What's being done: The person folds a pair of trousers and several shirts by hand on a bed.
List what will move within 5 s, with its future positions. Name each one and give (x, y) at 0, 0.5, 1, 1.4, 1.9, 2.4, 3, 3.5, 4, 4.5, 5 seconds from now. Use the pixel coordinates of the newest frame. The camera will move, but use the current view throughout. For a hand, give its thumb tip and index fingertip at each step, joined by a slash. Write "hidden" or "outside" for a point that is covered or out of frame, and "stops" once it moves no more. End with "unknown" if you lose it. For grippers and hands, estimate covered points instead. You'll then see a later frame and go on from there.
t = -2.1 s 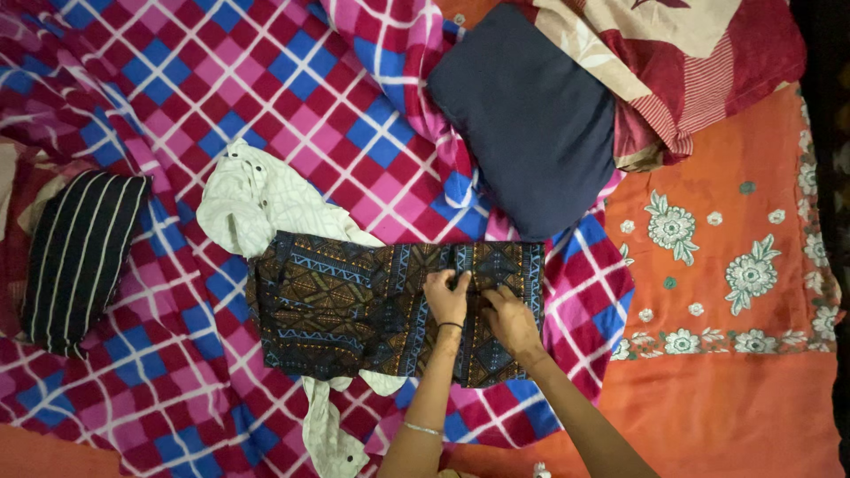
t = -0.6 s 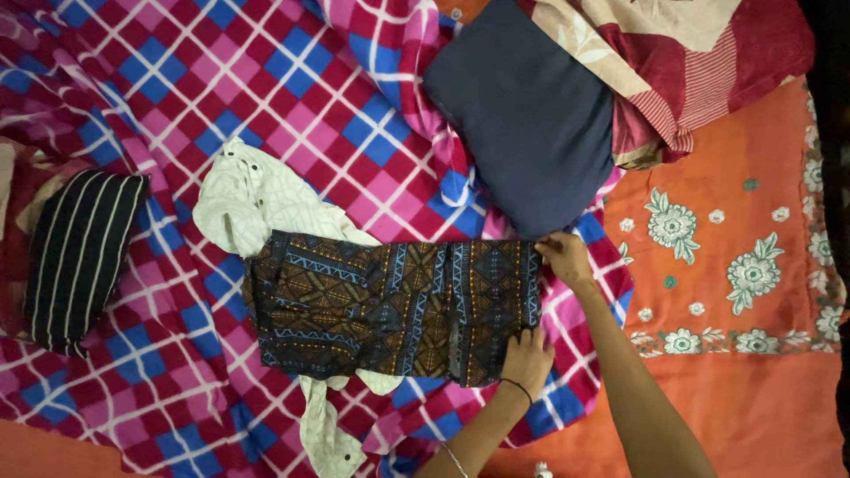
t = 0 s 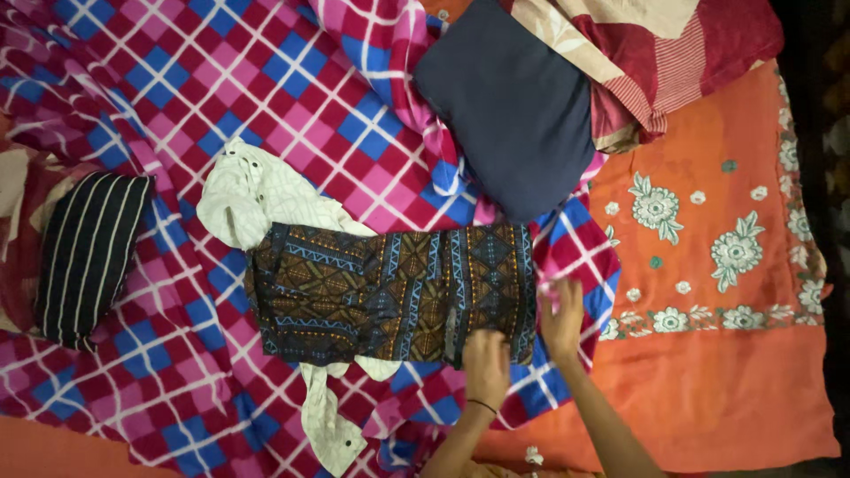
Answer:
dark patterned shirt: (393, 295) (392, 294) (396, 295) (395, 293) (421, 311) (509, 336) (501, 332) (503, 333) (496, 332) (506, 324) (487, 335)
left hand: (505, 346)/(501, 338) (458, 337)/(449, 334) (522, 367)/(504, 331) (544, 366)/(527, 327) (552, 381)/(555, 366) (594, 424)/(583, 387) (569, 406)/(555, 396) (566, 404)/(555, 399) (520, 390)/(508, 381) (418, 341)/(407, 326) (363, 338)/(351, 337)
right hand: (544, 292)/(550, 281) (517, 343)/(530, 337) (508, 317)/(514, 299) (513, 268)/(532, 256) (552, 288)/(562, 279) (636, 332)/(653, 312) (582, 302)/(563, 286) (581, 307)/(560, 297) (545, 299)/(533, 285) (432, 306)/(446, 288) (362, 328)/(374, 286)

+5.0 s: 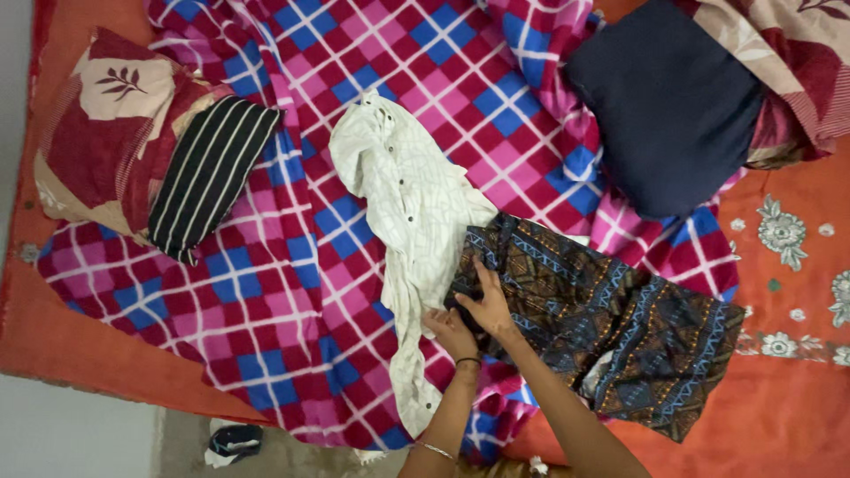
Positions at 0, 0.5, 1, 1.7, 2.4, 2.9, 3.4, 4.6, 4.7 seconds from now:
dark patterned shirt: (591, 323) (599, 323) (601, 322) (594, 321) (585, 315) (545, 312) (565, 313) (531, 285) (532, 285)
left hand: (452, 306)/(436, 304) (482, 311)/(468, 300) (479, 301)/(478, 286) (495, 328)/(481, 302) (607, 367)/(607, 353) (674, 444)/(667, 407) (685, 416)/(685, 407) (468, 308)/(447, 295) (472, 305)/(453, 293)
right hand: (460, 295)/(481, 256) (497, 285)/(476, 254) (490, 270)/(485, 254) (509, 282)/(534, 256) (650, 331)/(667, 311) (683, 330)/(691, 323) (688, 322)/(705, 314) (498, 262)/(515, 234) (485, 279)/(505, 252)

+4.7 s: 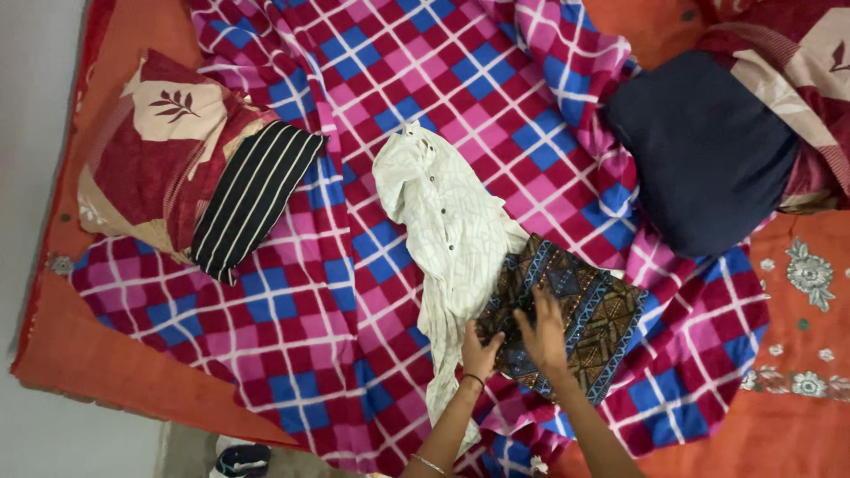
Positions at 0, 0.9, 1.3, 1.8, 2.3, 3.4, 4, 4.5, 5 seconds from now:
dark patterned shirt: (564, 316) (577, 313) (586, 318) (589, 333) (508, 322) (513, 332) (541, 379) outside outside
left hand: (502, 333)/(482, 320) (491, 291)/(488, 271) (532, 271)/(527, 278) (520, 317)/(522, 295) (459, 294)/(454, 285) (471, 344)/(471, 327) (476, 408)/(472, 374) outside outside
right hand: (520, 309)/(540, 283) (547, 348)/(532, 312) (567, 343)/(568, 321) (623, 353)/(623, 346) (538, 287)/(539, 274) (565, 333)/(556, 312) (610, 366)/(590, 332) (532, 439)/(488, 394) outside

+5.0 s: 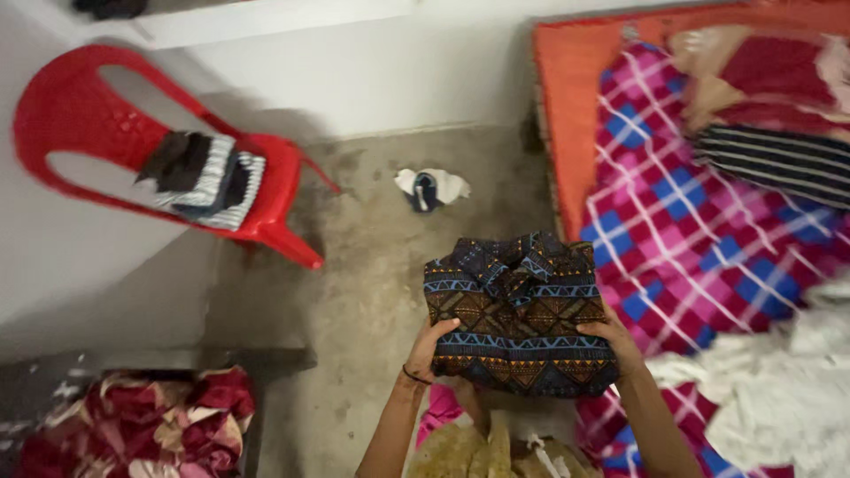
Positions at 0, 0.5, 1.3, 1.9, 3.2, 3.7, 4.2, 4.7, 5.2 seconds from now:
dark patterned shirt: (518, 316) (399, 267) (269, 190) (174, 163) (184, 162) (172, 154) (164, 146) stops
left hand: (456, 321)/(457, 297) (351, 292)/(355, 277) (231, 223)/(236, 215) (161, 233)/(142, 192) (203, 192)/(181, 207) (191, 187)/(170, 195) (206, 152)/(186, 146) (283, 154)/(269, 137) (372, 166)/(365, 152)
right hand: (582, 328)/(577, 287) (461, 257)/(453, 218) (320, 166)/(311, 146) (230, 144)/(226, 135) (216, 143)/(206, 132) (226, 138)/(215, 124) (245, 139)/(243, 121) (317, 152)/(325, 136) (404, 167)/(414, 151)

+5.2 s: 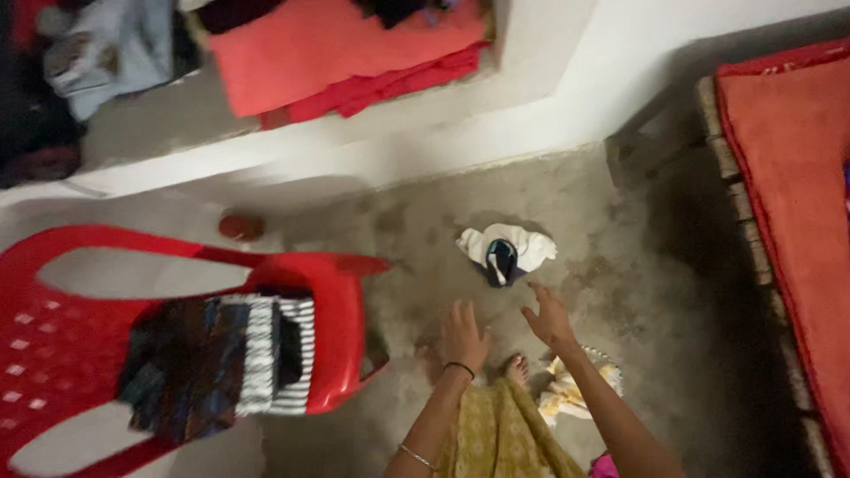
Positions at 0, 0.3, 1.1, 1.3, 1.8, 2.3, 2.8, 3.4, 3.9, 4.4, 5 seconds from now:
white shirt with navy collar: (505, 252) (505, 252) (504, 258) (510, 252) (542, 269) (634, 326) (760, 456) outside outside outside outside
left hand: (487, 327)/(469, 302) (499, 305)/(487, 282) (498, 275)/(486, 264) (508, 273)/(505, 268) (548, 295)/(530, 249) (609, 331)/(622, 313) (746, 471)/(762, 438) outside outside outside outside
right hand: (523, 309)/(530, 281) (530, 290)/(538, 268) (496, 283)/(508, 268) (498, 285)/(507, 270) (554, 295)/(558, 285) (619, 352)/(659, 332) (720, 456)/(759, 462) outside outside outside outside

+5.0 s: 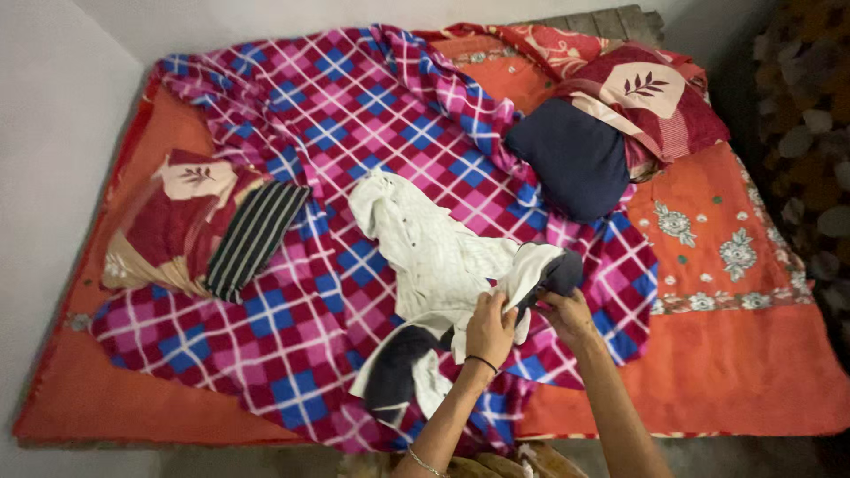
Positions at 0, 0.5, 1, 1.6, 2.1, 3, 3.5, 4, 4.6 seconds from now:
white shirt with navy collar: (471, 325) (481, 347) (498, 349) (571, 348) (593, 328) (618, 329) (591, 316) (578, 310) (575, 305)
left hand: (513, 310)/(503, 294) (582, 357)/(575, 350) (544, 304)/(536, 284) (614, 302)/(614, 287) (650, 329)/(634, 296) (515, 363)/(505, 351) (480, 283)/(475, 281) (474, 331)/(453, 317) (479, 335)/(465, 329)
right hand: (541, 293)/(542, 281) (568, 333)/(569, 314) (600, 340)/(582, 330) (694, 346)/(686, 343) (696, 332)/(689, 324) (517, 342)/(512, 337) (522, 274)/(524, 274) (504, 312)/(496, 287) (482, 316)/(473, 306)

